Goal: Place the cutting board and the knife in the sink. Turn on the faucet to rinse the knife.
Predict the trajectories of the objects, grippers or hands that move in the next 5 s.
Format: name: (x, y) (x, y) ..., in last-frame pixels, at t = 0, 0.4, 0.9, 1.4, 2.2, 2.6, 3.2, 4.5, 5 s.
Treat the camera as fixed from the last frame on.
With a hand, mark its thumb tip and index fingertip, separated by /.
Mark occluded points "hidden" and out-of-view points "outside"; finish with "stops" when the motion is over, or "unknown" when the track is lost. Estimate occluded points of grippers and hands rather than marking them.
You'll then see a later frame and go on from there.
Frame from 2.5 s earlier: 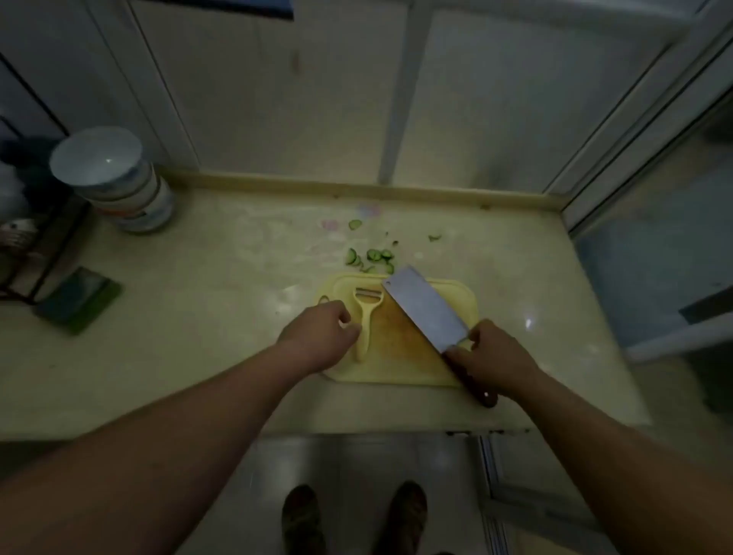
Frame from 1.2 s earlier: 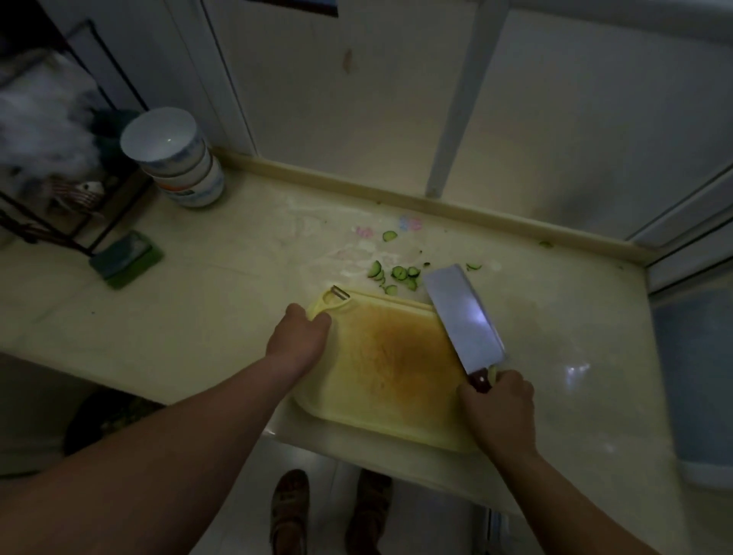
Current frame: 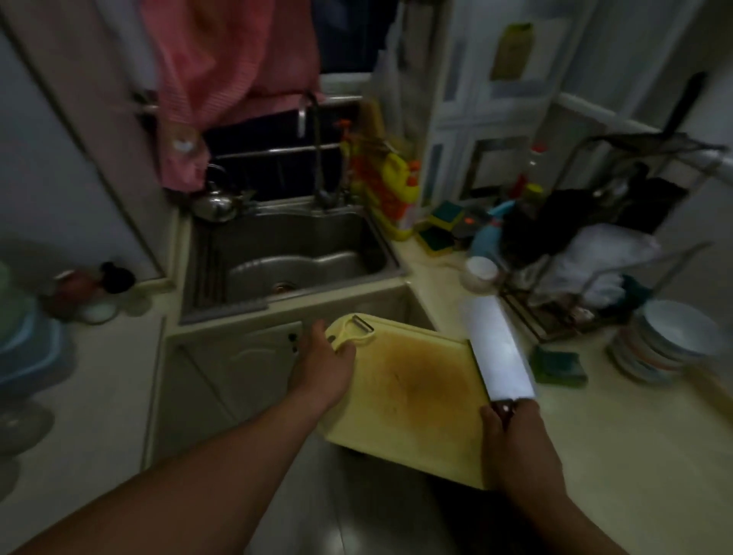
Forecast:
yellow cutting board: (410, 398) (296, 302) (326, 240) (322, 223) (306, 189) (308, 195) (299, 184) stops
cleaver with dark red handle: (500, 364) (388, 270) (368, 250) (364, 262) (365, 246) (352, 253) (347, 260) (308, 233) (308, 231)
yellow peeler: (346, 334) (259, 288) (271, 268) (275, 268) (304, 249) (288, 271) (320, 283) hidden hidden
left hand: (350, 344)/(330, 325) (259, 299)/(252, 293) (271, 279)/(262, 276) (275, 279)/(269, 278) (294, 260)/(292, 253) (292, 277)/(274, 279) (320, 288)/(309, 294) (302, 244)/(305, 247) (302, 244)/(306, 246)
right hand: (490, 404)/(512, 408) (386, 302)/(405, 301) (371, 275)/(383, 274) (399, 294)/(407, 297) (371, 259)/(382, 260) (365, 258)/(370, 260) (355, 271)/(364, 275) (342, 181)/(344, 189) (351, 186)/(348, 189)

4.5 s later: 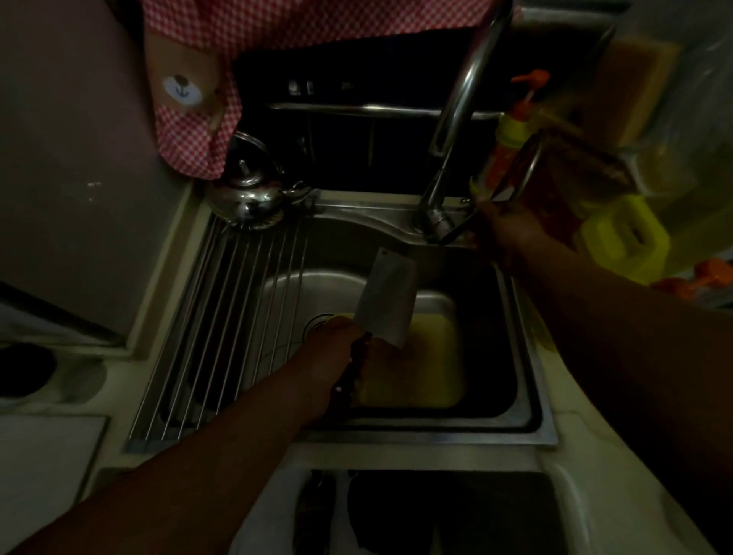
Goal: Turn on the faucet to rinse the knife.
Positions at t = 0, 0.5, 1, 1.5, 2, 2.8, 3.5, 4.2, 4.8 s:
cleaver with dark red handle: (380, 311) (380, 311) (375, 333) (371, 343) (373, 340) (377, 303) (416, 300) (422, 318) (424, 292)
left hand: (364, 332)/(367, 344) (363, 335)/(368, 346) (360, 348)/(367, 365) (364, 354)/(367, 370) (347, 346)/(347, 366) (365, 327)/(370, 341) (403, 318)/(406, 315) (418, 277)/(410, 244) (425, 317)/(427, 317)
right hand: (475, 201)/(473, 213) (488, 216)/(480, 219) (463, 291)/(459, 297) (368, 327)/(376, 293) (370, 270)/(385, 237) (372, 318)/(383, 278) (414, 320)/(398, 328) (430, 320)/(434, 349) (429, 308)/(421, 329)

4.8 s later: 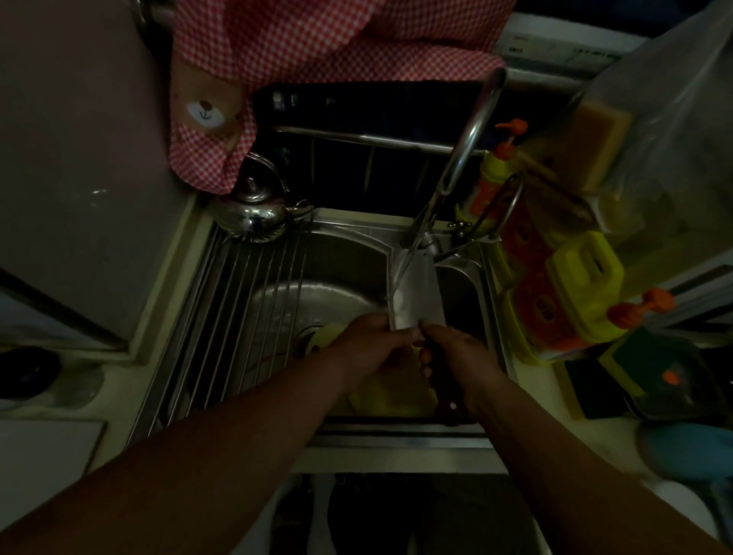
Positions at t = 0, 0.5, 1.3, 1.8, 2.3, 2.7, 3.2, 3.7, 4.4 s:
cleaver with dark red handle: (418, 307) (407, 308) (404, 306) (379, 292) (394, 299) (401, 299) (368, 339) (350, 312) (377, 306)
left hand: (419, 330)/(421, 330) (365, 306)/(367, 334) (367, 276)/(361, 287) (367, 301)/(372, 315) (389, 340)/(394, 353) (387, 327)/(377, 342) (335, 340)/(346, 366) (328, 325)/(350, 345) (346, 331)/(358, 353)
right hand: (423, 322)/(415, 340) (413, 317)/(412, 341) (427, 359)/(424, 324) (401, 311)/(388, 321) (395, 317)/(377, 323) (390, 316)/(378, 320) (415, 344)/(415, 325) (381, 358)/(382, 364) (392, 337)/(387, 340)

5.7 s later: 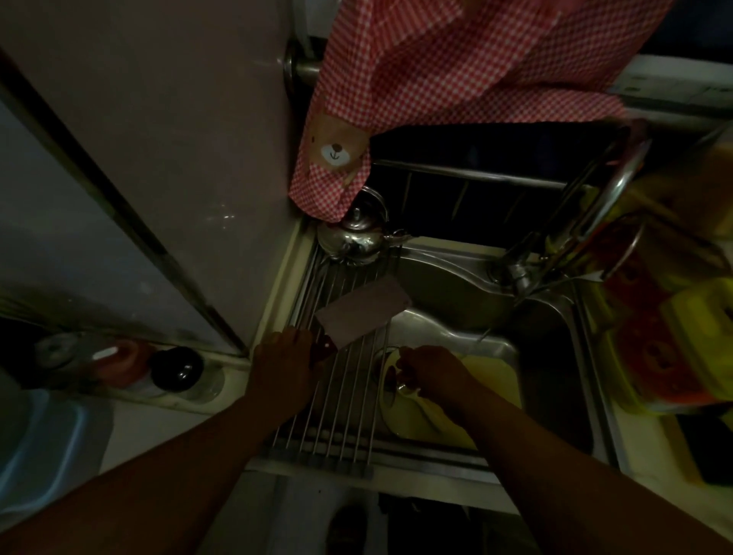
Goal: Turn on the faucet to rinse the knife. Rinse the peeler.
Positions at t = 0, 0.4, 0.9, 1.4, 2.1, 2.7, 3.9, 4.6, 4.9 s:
yellow peeler: (421, 403) (421, 403) (421, 403) (413, 390) (486, 371) (466, 327) (488, 342) (483, 346) (489, 314)
left hand: (315, 376)/(304, 353) (349, 357)/(342, 330) (417, 378)/(420, 351) (409, 377)/(401, 368) (507, 354)/(503, 368) (470, 317)/(483, 331) (481, 312)/(497, 323) (469, 300)/(484, 320) (484, 322)/(496, 342)
right hand: (404, 350)/(398, 367) (439, 376)/(434, 382) unknown

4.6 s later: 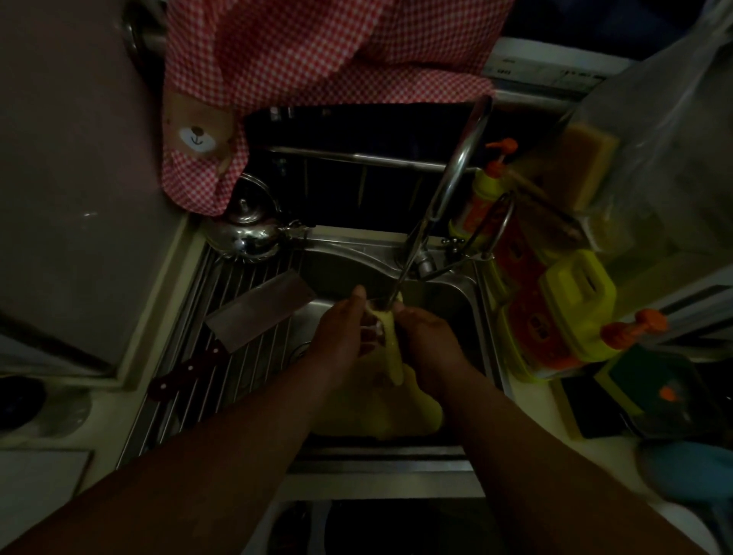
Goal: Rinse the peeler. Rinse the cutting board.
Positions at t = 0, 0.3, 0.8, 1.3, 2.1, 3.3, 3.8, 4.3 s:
yellow peeler: (389, 334) (393, 301) (386, 306) (396, 307) (389, 315) (241, 323) (241, 276) (246, 281)
left hand: (361, 289)/(379, 309) (378, 310)/(391, 330) (375, 309)/(377, 340) (388, 312)/(395, 340) (350, 322)/(364, 337) (234, 352)/(223, 358) (227, 293)/(215, 294) (224, 285)/(214, 291)
right hand: (397, 310)/(383, 316) (384, 302)/(376, 308) (380, 302)/(369, 307) (394, 300)/(378, 311) (391, 315)/(383, 316) (274, 362)/(270, 375) (320, 370)/(320, 367) (332, 368)/(331, 371)

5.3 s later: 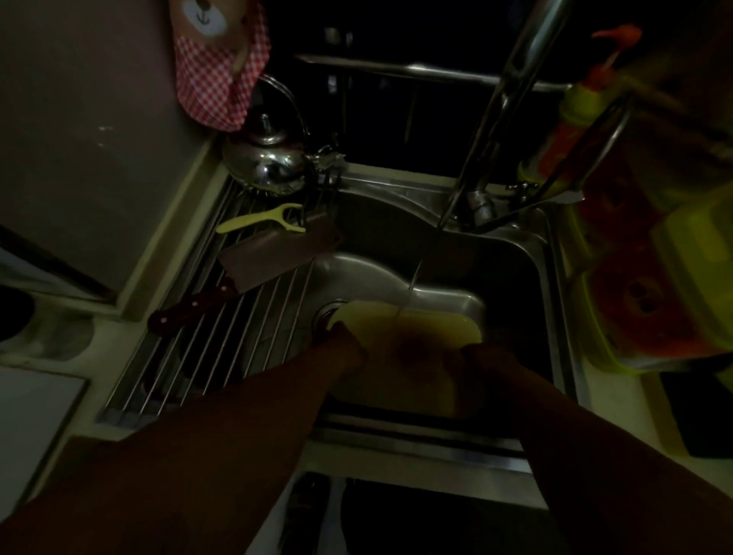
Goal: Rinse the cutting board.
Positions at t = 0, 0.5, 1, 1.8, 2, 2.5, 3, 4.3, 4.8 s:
yellow cutting board: (403, 357) (413, 348) (425, 336) (410, 301) (418, 301) (433, 319) (467, 303) (399, 285) (435, 297)

